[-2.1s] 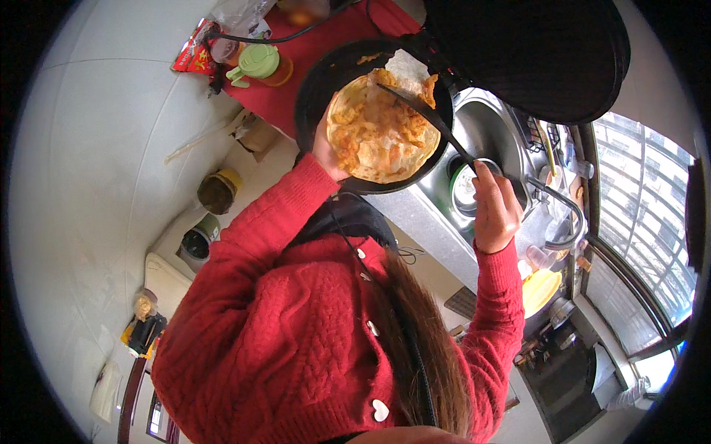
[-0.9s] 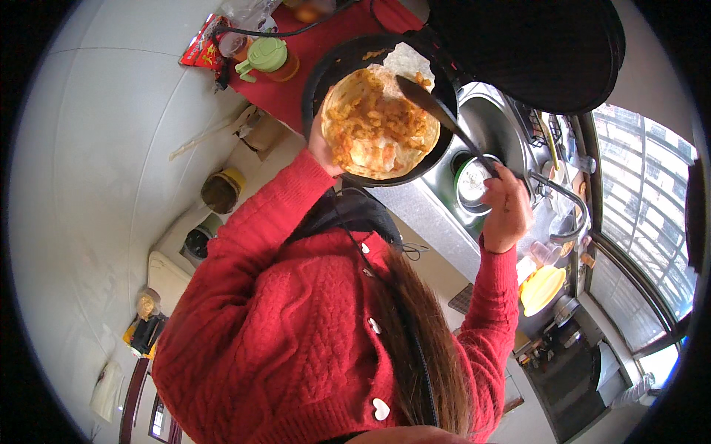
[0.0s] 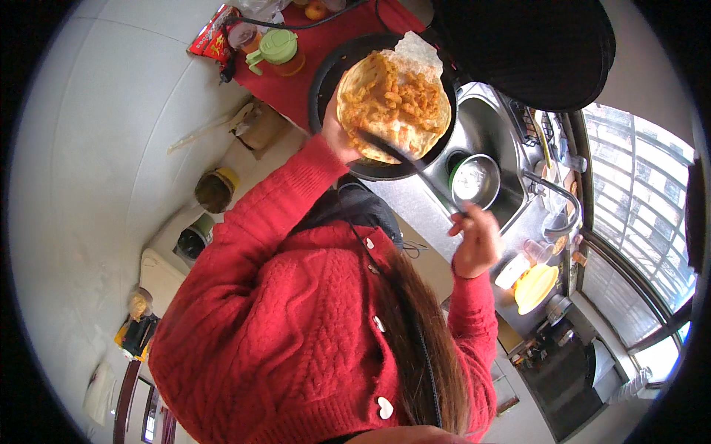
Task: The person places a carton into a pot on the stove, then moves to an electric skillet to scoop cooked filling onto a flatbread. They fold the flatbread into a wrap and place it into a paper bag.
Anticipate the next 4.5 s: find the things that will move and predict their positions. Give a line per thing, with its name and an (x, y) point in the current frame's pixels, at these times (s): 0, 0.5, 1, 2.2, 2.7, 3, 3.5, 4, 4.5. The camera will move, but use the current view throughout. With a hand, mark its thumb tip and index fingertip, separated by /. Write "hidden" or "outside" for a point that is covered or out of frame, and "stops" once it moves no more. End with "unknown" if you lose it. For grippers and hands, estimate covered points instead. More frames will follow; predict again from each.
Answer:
flatbread with orange filling: (393, 105) (393, 114) (387, 113) (366, 102) (384, 112) (386, 112) (381, 114) (271, 131) (265, 135)
black spatula: (413, 164) (413, 159) (376, 182) (480, 193) (372, 187) (367, 179) (364, 175) (446, 137) (378, 100)
left hand: (344, 82)/(378, 69) (347, 87)/(378, 76) (338, 90)/(371, 74) (310, 84)/(349, 69) (330, 113)/(370, 110) (324, 120)/(365, 119) (325, 114)/(359, 101) (219, 129)/(252, 107) (214, 142)/(243, 116)
right hand: (465, 217)/(466, 204) (452, 219)/(456, 205) (420, 232)/(421, 220) (457, 236)/(465, 227) (402, 186)/(403, 170) (396, 181)/(393, 171) (385, 189)/(393, 170) (447, 165)/(454, 160) (395, 122)/(392, 105)

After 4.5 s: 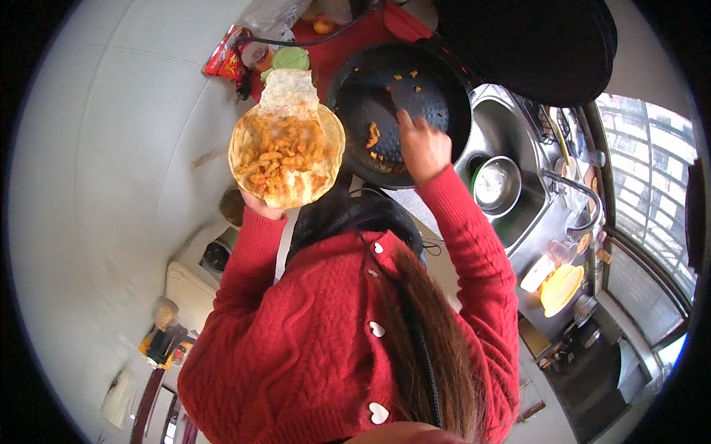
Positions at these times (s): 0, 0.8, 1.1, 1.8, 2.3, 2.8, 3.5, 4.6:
flatbread with orange filling: (286, 150) (287, 151) (287, 151) (289, 147) (291, 145) (350, 125) (331, 129) (279, 154)
black spatula: (393, 109) (468, 130) (441, 141) (400, 118) (416, 119) (438, 135) (478, 132) (393, 117)
right hand: (411, 130)/(407, 113) (488, 144)/(487, 149) (466, 147)/(463, 151) (424, 120)/(419, 124) (447, 131)/(443, 136) (484, 150)/(480, 151) (517, 161)/(508, 162) (412, 124)/(408, 128)

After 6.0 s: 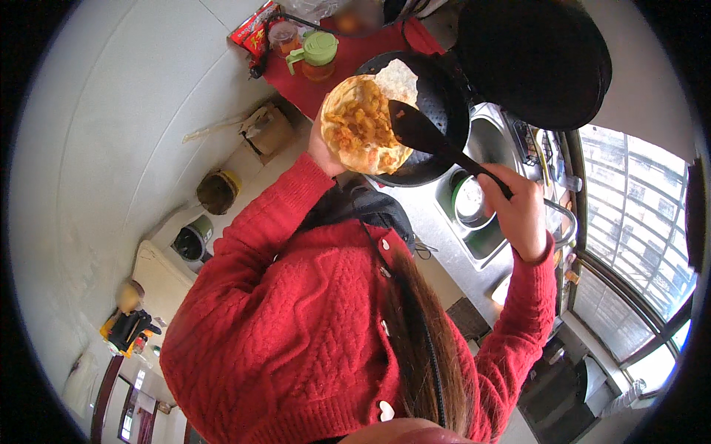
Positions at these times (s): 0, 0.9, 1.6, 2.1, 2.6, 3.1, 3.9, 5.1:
flatbread with orange filling: (366, 122) (282, 136) (284, 136) (284, 139) (285, 144) (288, 139) (372, 133) (403, 146)
black spatula: (447, 150) (425, 84) (441, 165) (399, 147) (396, 122) (397, 119) (510, 169) (491, 247)
left hand: (328, 99)/(362, 90) (234, 139)/(262, 116) (234, 144)/(260, 120) (236, 145)/(259, 123) (238, 149)/(260, 125) (242, 141)/(266, 120) (327, 110)/(362, 104) (383, 107)/(415, 123)
right hand: (485, 182)/(481, 172) (431, 92)/(433, 95) (454, 168)/(453, 168) (419, 160)/(418, 169) (419, 130)/(414, 134) (430, 131)/(427, 135) (508, 200)/(499, 198) (476, 252)/(470, 248)

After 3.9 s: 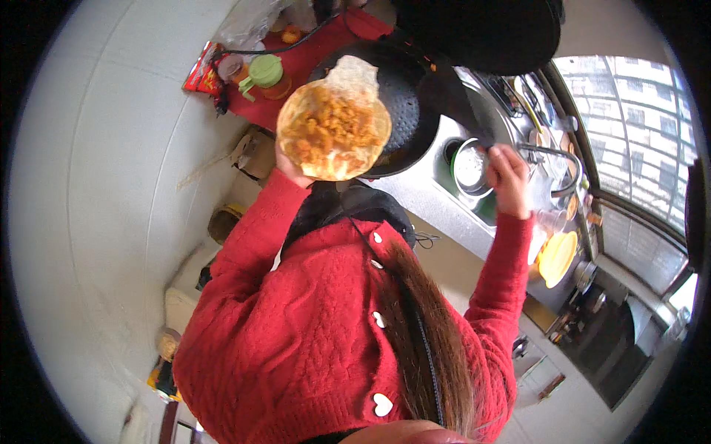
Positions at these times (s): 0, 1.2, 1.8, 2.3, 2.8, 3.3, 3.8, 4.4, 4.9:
flatbread with orange filling: (334, 125) (370, 129) (360, 128) (365, 131) (365, 133) (365, 129) (366, 123) (348, 111) (350, 101)
black spatula: (467, 114) (499, 206) (446, 137) stops
left hand: (285, 118)/(317, 102) (337, 98)/(375, 104) (346, 85)/(377, 100) (361, 83)/(389, 105) (363, 85)/(389, 107) (365, 85)/(394, 104) (360, 82)/(391, 102) (346, 73)/(382, 83) (341, 65)/(390, 75)
right hand: (490, 150)/(481, 152) (487, 215)/(480, 213) (451, 169)/(437, 156) (422, 134)/(417, 133) (392, 132)/(405, 125) (394, 127)/(417, 122) (399, 121)/(419, 116) (376, 120)/(390, 100) (348, 170)/(369, 99)

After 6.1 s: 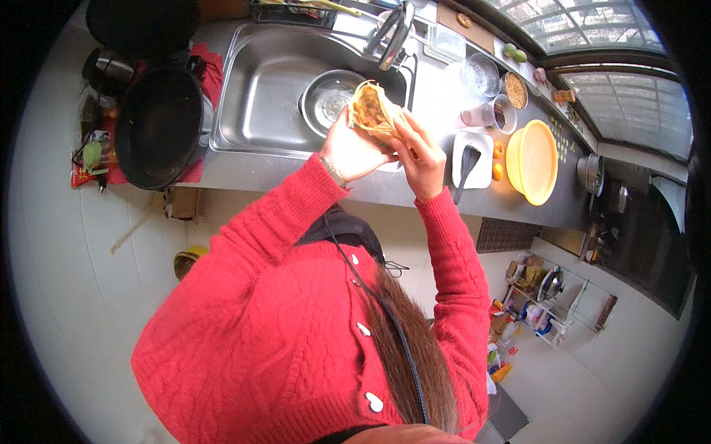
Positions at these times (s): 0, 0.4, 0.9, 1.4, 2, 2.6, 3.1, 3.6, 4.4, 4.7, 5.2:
flatbread with orange filling: (375, 113) (371, 97) (359, 99) (367, 100) (327, 111) (301, 117) (299, 108) (285, 135) (212, 231) (183, 320) (201, 386)
clear plastic bag: hidden hidden hidden hidden (221, 387) (221, 387) (221, 387) (221, 387) (221, 387) (220, 376) (230, 425)
left hand: (352, 104)/(389, 98) (373, 112)/(371, 94) (367, 114)/(363, 100) (377, 120)/(379, 110) (345, 114)/(330, 106) (312, 121)/(296, 113) (308, 104)/(294, 94) (288, 134)/(265, 126) (237, 366)/(242, 367) (240, 373)/(246, 377) (230, 412)/(220, 403)
right hand: (396, 141)/(398, 120) (388, 119)/(392, 98) (367, 138)/(387, 105) (376, 142)/(396, 111) (344, 123)/(341, 96) (311, 109)/(303, 85) (304, 103)/(289, 103) (286, 126)/(274, 126) (206, 230)/(203, 226) (175, 324)/(174, 314) (197, 391)/(195, 381)

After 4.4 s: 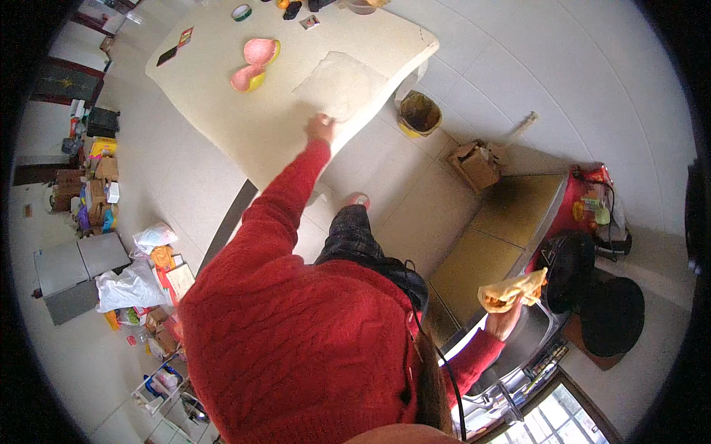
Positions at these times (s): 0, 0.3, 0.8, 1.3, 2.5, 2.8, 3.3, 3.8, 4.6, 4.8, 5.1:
flatbread with orange filling: (513, 291) (492, 203) (413, 115) (420, 99) (436, 122) (436, 125) (436, 127) (435, 121) (433, 109) (435, 108) (438, 112)
clear plastic bag: (339, 85) (340, 89) (311, 69) (350, 74) (392, 136) (387, 122) (398, 155) (407, 162) (427, 153) (425, 144) (427, 158)
left hand: (335, 120)/(327, 120) (312, 101)/(300, 102) (311, 73)/(330, 71) (344, 64)/(374, 66) (413, 109)/(432, 101) (409, 92)/(430, 92) (432, 117)/(449, 119) (440, 138)/(451, 120) (434, 128)/(449, 119) (438, 123)/(450, 115) (434, 124)/(454, 122)
right hand: (522, 297)/(518, 284) (506, 208)/(499, 195) (421, 112)/(417, 109) (426, 96)/(422, 91) (439, 124)/(439, 118) (438, 127)/(441, 120) (439, 138)/(446, 128) (439, 143)/(461, 124) (468, 143)/(459, 139) (464, 135)/(457, 126) (478, 139)/(465, 128)

